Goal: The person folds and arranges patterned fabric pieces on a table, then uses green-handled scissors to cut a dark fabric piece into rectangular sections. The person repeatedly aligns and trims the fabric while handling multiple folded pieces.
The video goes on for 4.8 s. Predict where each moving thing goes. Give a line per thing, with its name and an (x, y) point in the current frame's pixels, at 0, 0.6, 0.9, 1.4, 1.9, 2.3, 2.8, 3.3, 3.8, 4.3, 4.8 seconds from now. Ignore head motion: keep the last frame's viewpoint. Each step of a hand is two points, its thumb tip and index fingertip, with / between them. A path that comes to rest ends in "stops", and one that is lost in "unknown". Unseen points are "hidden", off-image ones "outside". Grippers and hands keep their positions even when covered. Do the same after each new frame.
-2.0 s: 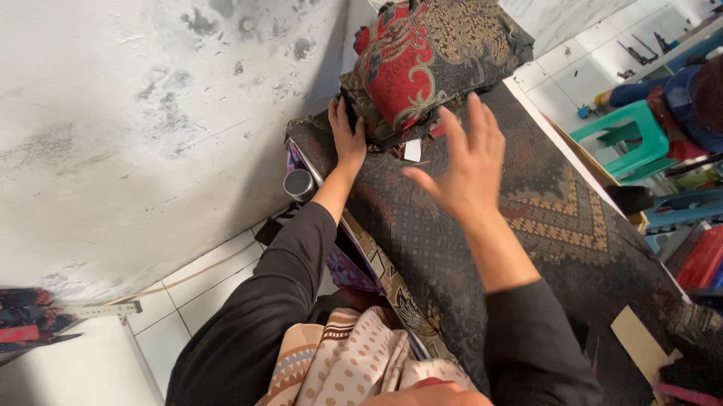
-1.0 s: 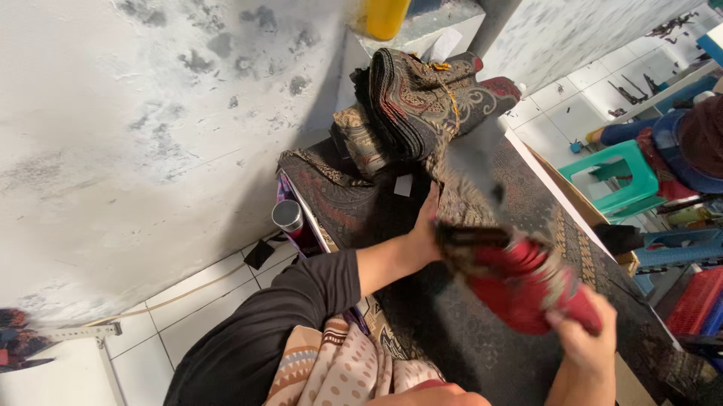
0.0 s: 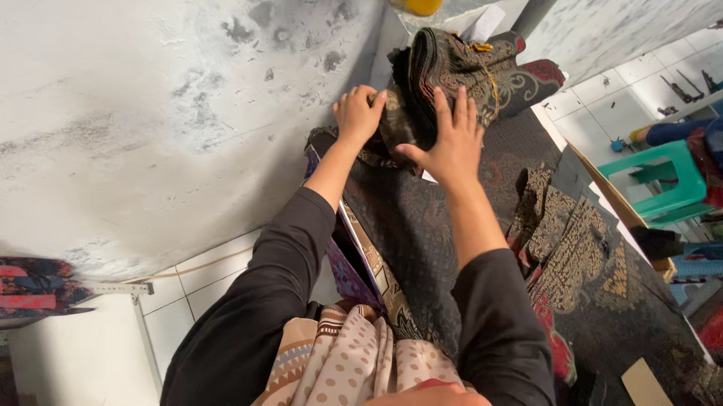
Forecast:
large folded stack of dark batik fabric: (469, 79) (506, 129) (524, 123) (541, 120) (539, 124) (541, 118) (538, 123) (542, 119) (561, 116) stops
yellow fabric tie with white tag: (489, 73) (518, 116) (536, 115) (550, 115) (547, 118) (549, 114) (552, 118) (556, 114) (572, 109) stops
small batik bundle with dark tie and white tag: hidden (436, 111) (422, 105) (421, 91) (414, 98) (412, 91) (413, 94) (413, 82) (419, 91) (421, 95) (403, 91)
stack of square red and gold batik pieces: hidden hidden hidden hidden hidden hidden hidden (448, 130) (445, 137) (441, 148) (493, 247)
narrow folded olive and gold batik stack: (392, 122) (492, 205) (495, 200) (509, 189) (504, 192) (506, 189) (503, 193) (501, 189) hidden hidden hidden
left hand: (383, 94)/(373, 97) (421, 117)/(405, 92) (389, 92)/(374, 87) (436, 130)/(454, 85) (429, 107)/(439, 68) (445, 121)/(444, 109) (452, 117)/(448, 112) (457, 113)/(441, 106) (438, 99)/(436, 91) (442, 99)/(438, 82) (464, 148)/(475, 133)
right hand: (400, 152)/(438, 88) (490, 195)/(545, 199) (503, 194)/(539, 197) (512, 187)/(542, 186) (509, 189)/(538, 187) (513, 187)/(541, 185) (512, 188)/(539, 187) (511, 186)/(539, 187) (515, 119)/(518, 110) (457, 116)/(462, 112) (532, 260)/(542, 247)

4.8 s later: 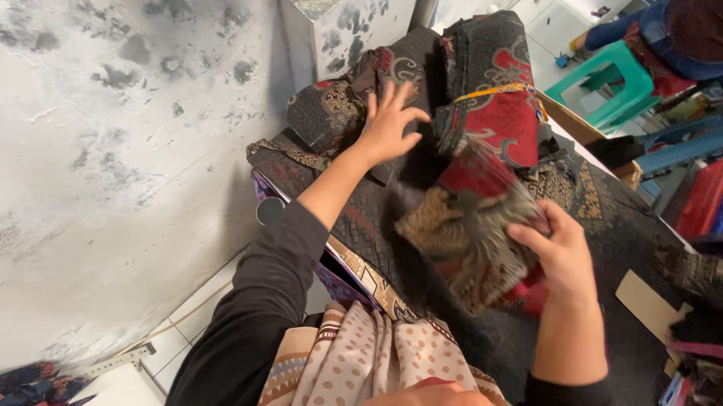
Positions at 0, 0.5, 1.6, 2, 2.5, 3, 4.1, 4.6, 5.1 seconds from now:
stack of long red, gold and black batik strips: (549, 186) (549, 186) (549, 186) (549, 186) (549, 186) (549, 186) (513, 191) (542, 206) (562, 210)
large folded stack of dark batik fabric: (490, 92) (490, 92) (387, 101) (416, 149) (396, 134) stops
yellow fabric tie with white tag: (499, 90) (499, 90) (437, 127) (424, 135) (404, 117) stops
stack of square red and gold batik pieces: (474, 231) (514, 288) (514, 288) (514, 288) (519, 273) (497, 276) (435, 279) (440, 298) (482, 270)
small stack of narrow black and red fabric pieces: (588, 331) (588, 331) (588, 331) (588, 331) (563, 314) (578, 330) (598, 366) stops
narrow folded olive and gold batik stack: hidden (470, 165) (339, 131) (374, 195) stops
left hand: (418, 139)/(425, 121) outside (351, 137)/(325, 118) (333, 182)/(313, 152) (492, 250)/(481, 227) (451, 261)/(446, 238) (404, 257)/(400, 235) (420, 273)/(420, 245) (466, 263)/(476, 220)
right hand: (514, 233)/(521, 217) (535, 216)/(563, 188) (377, 119)/(367, 77) (384, 208)/(396, 166) (549, 312)/(565, 312) (554, 350)/(576, 350) (491, 229)/(505, 225) (527, 262)/(558, 226) (527, 252)/(562, 231)

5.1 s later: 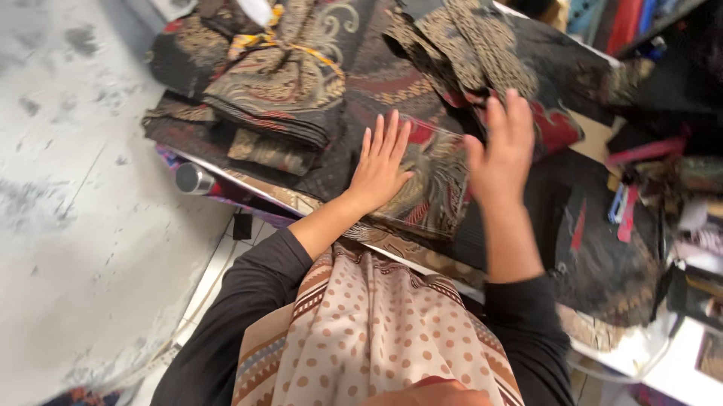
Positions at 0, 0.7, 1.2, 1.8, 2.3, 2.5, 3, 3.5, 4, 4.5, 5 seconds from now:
large folded stack of dark batik fabric: (288, 68) (288, 68) (288, 68) (288, 68) (288, 68) (288, 68) (311, 45) (355, 154) (353, 158) (358, 161) (344, 169)
yellow fabric tie with white tag: (277, 43) (277, 43) (277, 43) (277, 43) (277, 43) (277, 43) (277, 43) (338, 154) (346, 150) (322, 151) (325, 177)
stack of square red and gold batik pieces: (420, 178) (432, 167) (424, 172) (444, 172) (431, 193) (417, 201) (476, 198) (523, 233) (493, 234) stops
small stack of narrow black and red fabric pieces: (567, 228) (556, 226) (541, 200) (464, 193) hidden hidden hidden hidden hidden hidden hidden
left hand: (413, 174)/(406, 125) (421, 200)/(429, 166) (382, 168)/(371, 141) (436, 205)/(443, 177) (431, 192)/(434, 162) (420, 220)/(419, 162) (290, 100)/(297, 70) (362, 253)/(359, 228) (314, 154)/(308, 154) (338, 207)/(329, 201) (308, 227)/(304, 225)
right hand: (467, 140)/(492, 103) (552, 224)/(573, 230) (520, 212)/(539, 211) (456, 173)/(452, 172) (433, 208)/(458, 178) (425, 220)/(445, 173) (490, 204)/(497, 176) (539, 232)/(537, 215) (432, 175)/(428, 154) (311, 137)/(322, 142) (316, 160)/(330, 150)

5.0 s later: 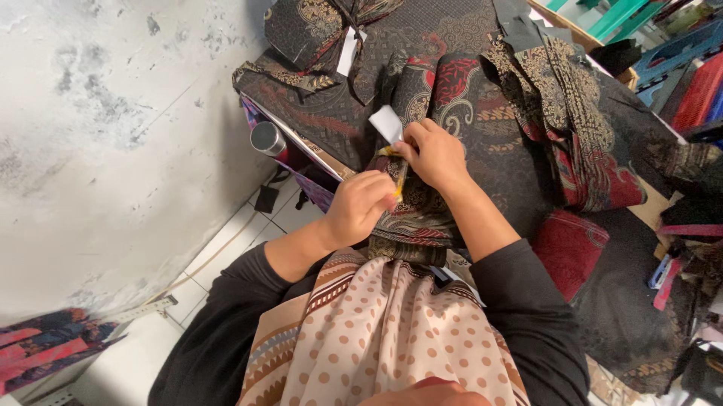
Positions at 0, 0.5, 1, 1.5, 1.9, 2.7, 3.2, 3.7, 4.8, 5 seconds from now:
large folded stack of dark batik fabric: (427, 158) (417, 154) (417, 154) (417, 154) (417, 154) (417, 154) (417, 154) (417, 154) (509, 142) (488, 157)
yellow fabric tie with white tag: (398, 164) (405, 142) (412, 155) (417, 143) (399, 123) (397, 132) (431, 135) (524, 122) (333, 126) (333, 126)
left hand: (396, 196)/(388, 195) (402, 163)/(397, 143) (363, 127)/(389, 161) (380, 137)/(378, 130) (395, 125)/(397, 130) (381, 129)/(389, 130) (352, 133)/(352, 132) (280, 115)/(268, 94) (476, 190)/(485, 133) (449, 259)/(475, 209)
right hand: (396, 145)/(411, 140) (419, 139)/(420, 125) (446, 141)/(441, 143) (474, 134)/(469, 133) (407, 144)/(414, 140) (514, 66)/(526, 31) (546, 129)/(526, 142) (556, 130)/(582, 106) (544, 177)/(608, 154) (565, 224)/(582, 209)

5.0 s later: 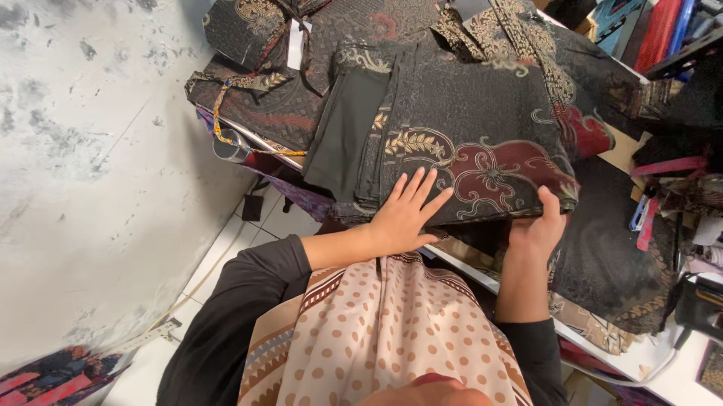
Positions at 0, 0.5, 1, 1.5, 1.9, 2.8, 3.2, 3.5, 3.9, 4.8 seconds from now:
large folded stack of dark batik fabric: (458, 135) (454, 141) (461, 141) (405, 141) (414, 137) (407, 107) (453, 105) (423, 110) (360, 114) (363, 124)
left hand: (436, 244)/(452, 190) (405, 150)/(376, 110) (481, 73)/(467, 20) (326, 169)/(295, 115) (436, 222)/(451, 182) (419, 111)/outside (334, 137)/outside (259, 83)/(266, 20) (233, 121)/(241, 109) (363, 97)/(365, 63)
right hand: (544, 188)/(559, 170) (535, 195)/(567, 173) (499, 216)/(578, 175) (487, 216)/(506, 168) (520, 169)/(517, 134) (449, 92)/(456, 22) (494, 49)/outside (537, 65)/outside (499, 164)/(499, 145) (453, 183)/(491, 147)

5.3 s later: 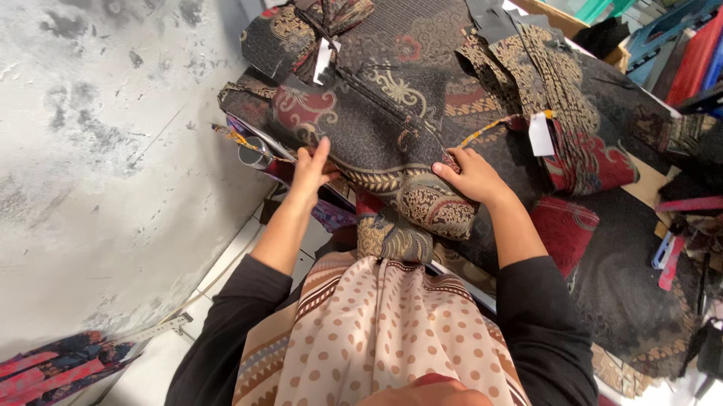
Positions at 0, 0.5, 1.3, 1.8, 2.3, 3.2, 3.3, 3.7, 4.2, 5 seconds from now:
large folded stack of dark batik fabric: (378, 141) (433, 142) (473, 154) (452, 167) (402, 163) (389, 97) stops
yellow fabric tie with white tag: (508, 122) (508, 122) (508, 122) (508, 122) (508, 122) (508, 122) (498, 126) (488, 145) (366, 157) (380, 193)
stack of square red and gold batik pieces: (561, 237) (561, 237) (557, 254) (535, 244) (496, 181) (400, 171) (400, 172) (397, 172) (409, 155) (409, 155)
left hand: (323, 142)/(320, 149) (372, 73)/(344, 34) (445, 184)/(444, 143) (444, 184)/(441, 145) (441, 237)/(435, 195) (391, 179)/(362, 131) (392, 176)/(366, 131) (401, 181)/(380, 133) (339, 168)/(332, 148) (438, 128)/(423, 122)
right hand: (434, 168)/(447, 148) (461, 183)/(481, 158) (542, 246)/(591, 244) (528, 250)/(560, 249) (506, 173)/(511, 151) (455, 129)/(470, 145) (476, 124)/(493, 144) (515, 118)/(508, 113) (391, 167)/(385, 154) (415, 177)/(391, 164)

